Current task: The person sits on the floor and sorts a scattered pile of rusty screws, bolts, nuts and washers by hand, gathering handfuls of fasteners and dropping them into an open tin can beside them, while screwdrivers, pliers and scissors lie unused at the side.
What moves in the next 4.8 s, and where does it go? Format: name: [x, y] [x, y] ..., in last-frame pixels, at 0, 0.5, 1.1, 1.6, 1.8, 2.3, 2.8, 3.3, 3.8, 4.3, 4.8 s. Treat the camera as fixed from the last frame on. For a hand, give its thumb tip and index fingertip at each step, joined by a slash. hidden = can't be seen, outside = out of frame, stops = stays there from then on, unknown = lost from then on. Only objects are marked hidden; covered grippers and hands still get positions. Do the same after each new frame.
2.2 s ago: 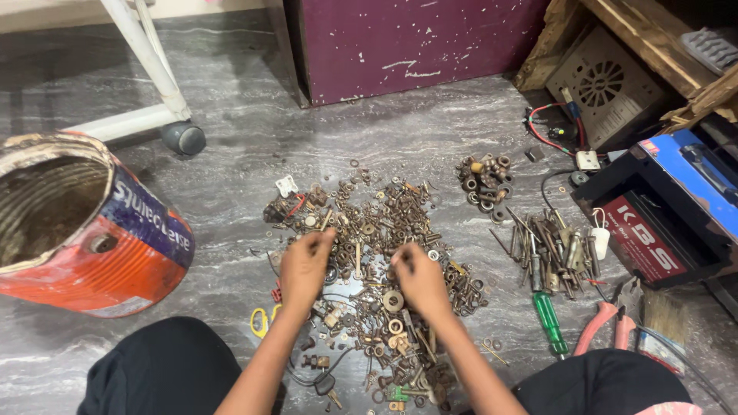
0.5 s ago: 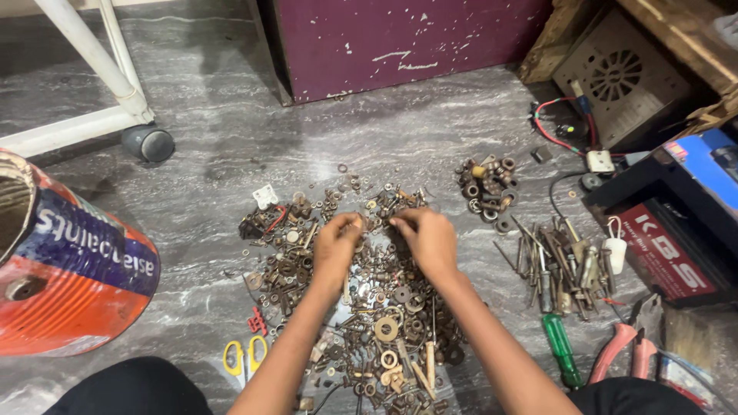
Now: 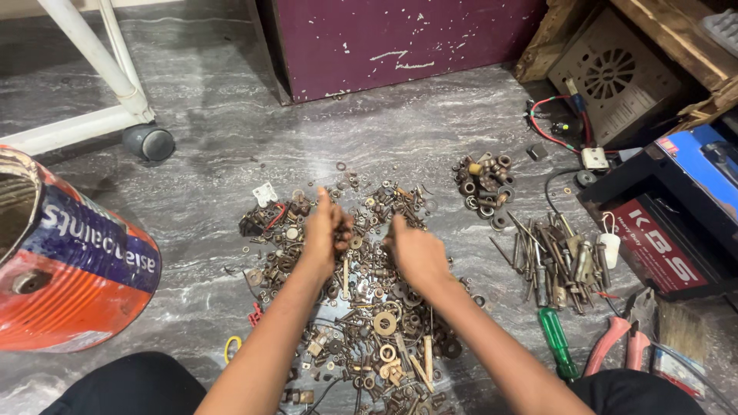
handful of rusty bolts: [343, 234] hidden hidden hidden hidden [299, 246] [306, 263] [340, 291] [329, 294] [315, 283] [316, 283]
small bunch of rusty fasteners: hidden [422, 211] [427, 210] [431, 209] [428, 216] [421, 233] [414, 250] [391, 285] hidden hidden hidden
left hand: [320, 190]/[334, 224] [385, 223]/[371, 211] [387, 227]/[379, 212] [365, 217]/[365, 210] [371, 206]/[361, 206] [293, 224]/[302, 229] [297, 238]/[308, 246] [322, 273]/[343, 271] [316, 271]/[329, 270] [303, 262]/[313, 266] [302, 264]/[312, 268]
right hand: [389, 241]/[400, 233] [428, 180]/[414, 190] [405, 214]/[402, 205] [437, 179]/[427, 199] [416, 175]/[409, 187] [395, 219]/[385, 198] [404, 249]/[408, 246] [421, 254]/[392, 263] [328, 288]/[305, 308] [378, 211]/[382, 202] [384, 223]/[381, 215]

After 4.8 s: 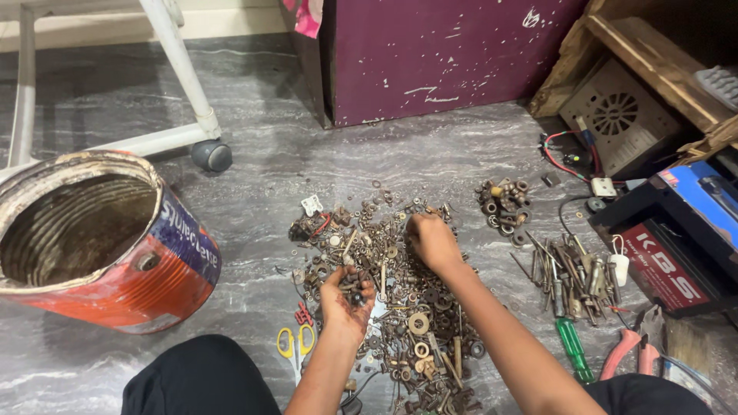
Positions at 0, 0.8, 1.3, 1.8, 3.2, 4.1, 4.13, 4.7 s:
handful of rusty bolts: [353, 287] [354, 291] [340, 294] [332, 292] [392, 333] [345, 306] stops
small bunch of rusty fasteners: hidden hidden [442, 350] hidden [483, 304] [492, 289] [491, 289] [480, 292]
left hand: [340, 269]/[350, 273] [331, 264]/[353, 270] [319, 268]/[339, 277] [311, 271]/[327, 277] [388, 305]/[399, 317] [333, 280]/[346, 288] stops
right hand: [415, 236]/[412, 228] [386, 292]/[380, 271] [428, 371]/[427, 346] [411, 392]/[424, 379] [468, 303]/[468, 292] [504, 280]/[492, 273] [496, 280]/[486, 273] [457, 290]/[461, 293]

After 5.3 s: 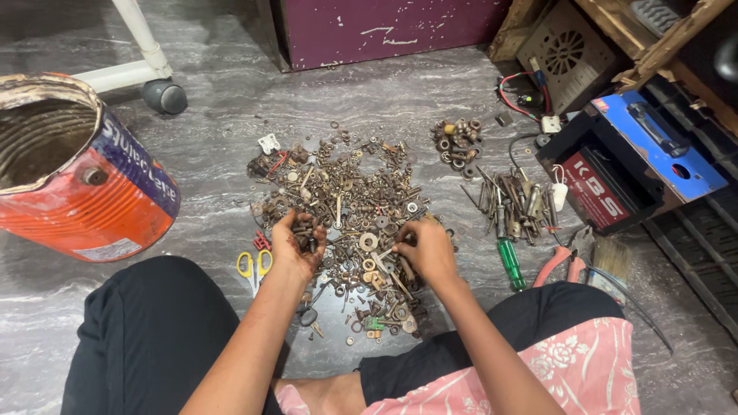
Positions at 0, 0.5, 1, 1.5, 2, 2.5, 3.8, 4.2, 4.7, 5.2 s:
small bunch of rusty fasteners: [409, 239] [418, 242] [416, 246] [414, 250] hidden hidden [409, 226] [411, 237] [454, 214] [425, 247]
right hand: [395, 251]/[403, 237] [403, 252]/[412, 244] [401, 258]/[406, 252] [404, 235]/[409, 237] [388, 253]/[394, 246] [400, 238]/[403, 241] [416, 206]/[398, 221] [402, 242]/[407, 237] [475, 208]/[462, 209] [414, 256]/[422, 251]

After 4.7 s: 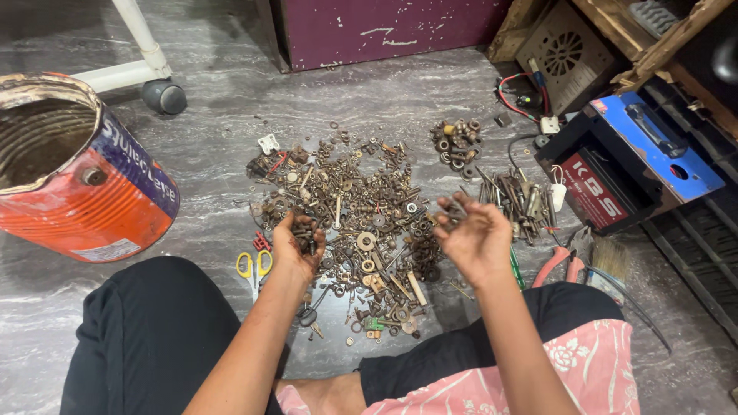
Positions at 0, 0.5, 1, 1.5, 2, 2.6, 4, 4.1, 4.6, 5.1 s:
small bunch of rusty fasteners: [454, 214] [424, 247] [467, 230] [432, 233] [459, 232] [438, 247] [432, 247] [431, 247] [439, 244] [431, 234]
right hand: [474, 208]/[462, 209] [414, 256]/[422, 251] [469, 205]/[460, 214] [427, 237]/[434, 232] [463, 214]/[449, 223] [432, 232]/[425, 232] [419, 259]/[425, 247] [419, 256]/[425, 247] [417, 247]/[424, 249] [427, 216]/[428, 227]

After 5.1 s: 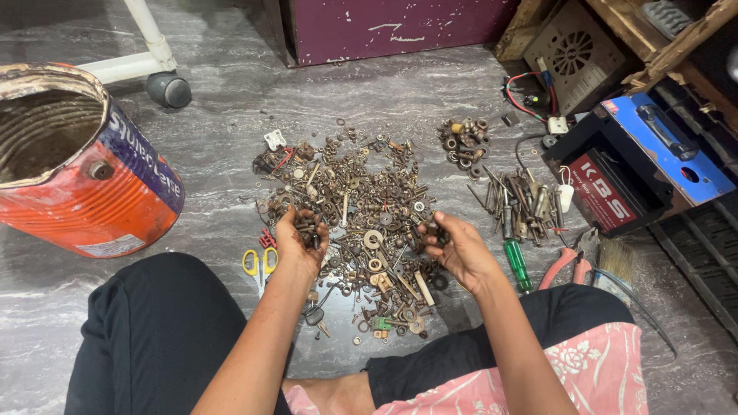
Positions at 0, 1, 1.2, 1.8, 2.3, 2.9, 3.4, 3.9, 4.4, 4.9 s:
handful of rusty bolts: [308, 231] [305, 233] [312, 236] [325, 232] [324, 226] [268, 215] [265, 218] stops
small bunch of rusty fasteners: [439, 234] [425, 236] [422, 236] [347, 216] hidden hidden hidden hidden hidden hidden
small bunch of rusty fasteners: hidden hidden hidden hidden hidden hidden hidden [372, 263] [388, 282] [405, 302]
left hand: [289, 207]/[306, 215] [288, 210]/[305, 219] [295, 213]/[310, 222] [308, 208]/[324, 211] [306, 210]/[319, 210] [247, 195]/[262, 196] [244, 197]/[256, 199] [243, 202]/[257, 202] stops
right hand: [436, 216]/[437, 227] [420, 234]/[426, 230] [414, 218]/[416, 221] [355, 191]/[333, 200] [359, 193]/[321, 191] [354, 274]/[352, 258] [334, 290]/[324, 280] [362, 279]/[361, 254] [444, 271]/[458, 239] [400, 327]/[400, 306]

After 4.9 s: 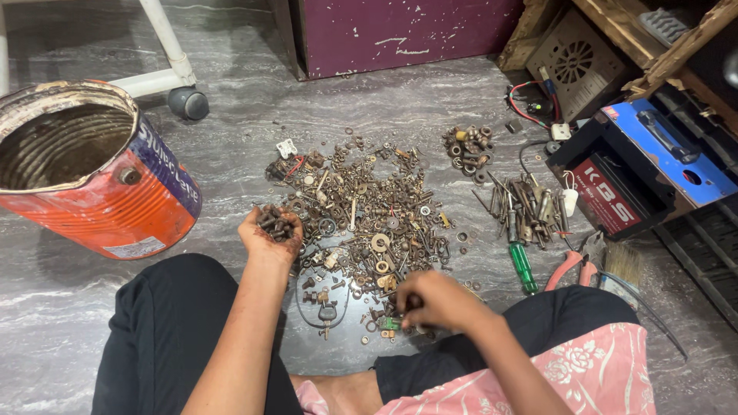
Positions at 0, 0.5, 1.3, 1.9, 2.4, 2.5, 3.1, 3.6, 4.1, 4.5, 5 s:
handful of rusty bolts: [274, 224] [280, 224] [288, 225] [303, 229] [309, 233] [309, 232] [307, 231] [306, 229] [309, 230] [321, 236] [369, 256]
small bunch of rusty fasteners: [412, 302] [401, 279] [400, 270] [395, 262] [373, 312] [375, 305] [400, 287] [397, 279] [406, 264] [412, 253] [399, 225]
left hand: [255, 209]/[267, 209] [259, 207]/[271, 209] [266, 208]/[279, 210] [284, 212]/[297, 214] [291, 213]/[304, 217] [290, 213]/[304, 217] [288, 213]/[301, 216] [286, 210]/[300, 215] [290, 213]/[303, 215] [306, 214]/[317, 222] [358, 226]/[373, 234]
right hand: [407, 327]/[407, 306] [400, 293]/[403, 283] [400, 259]/[394, 258] [400, 254]/[393, 253] [373, 326]/[370, 309] [371, 319]/[372, 305] [376, 295]/[392, 293] [403, 270]/[392, 275] [372, 294]/[371, 283] [415, 246]/[413, 241] [432, 206]/[410, 206]

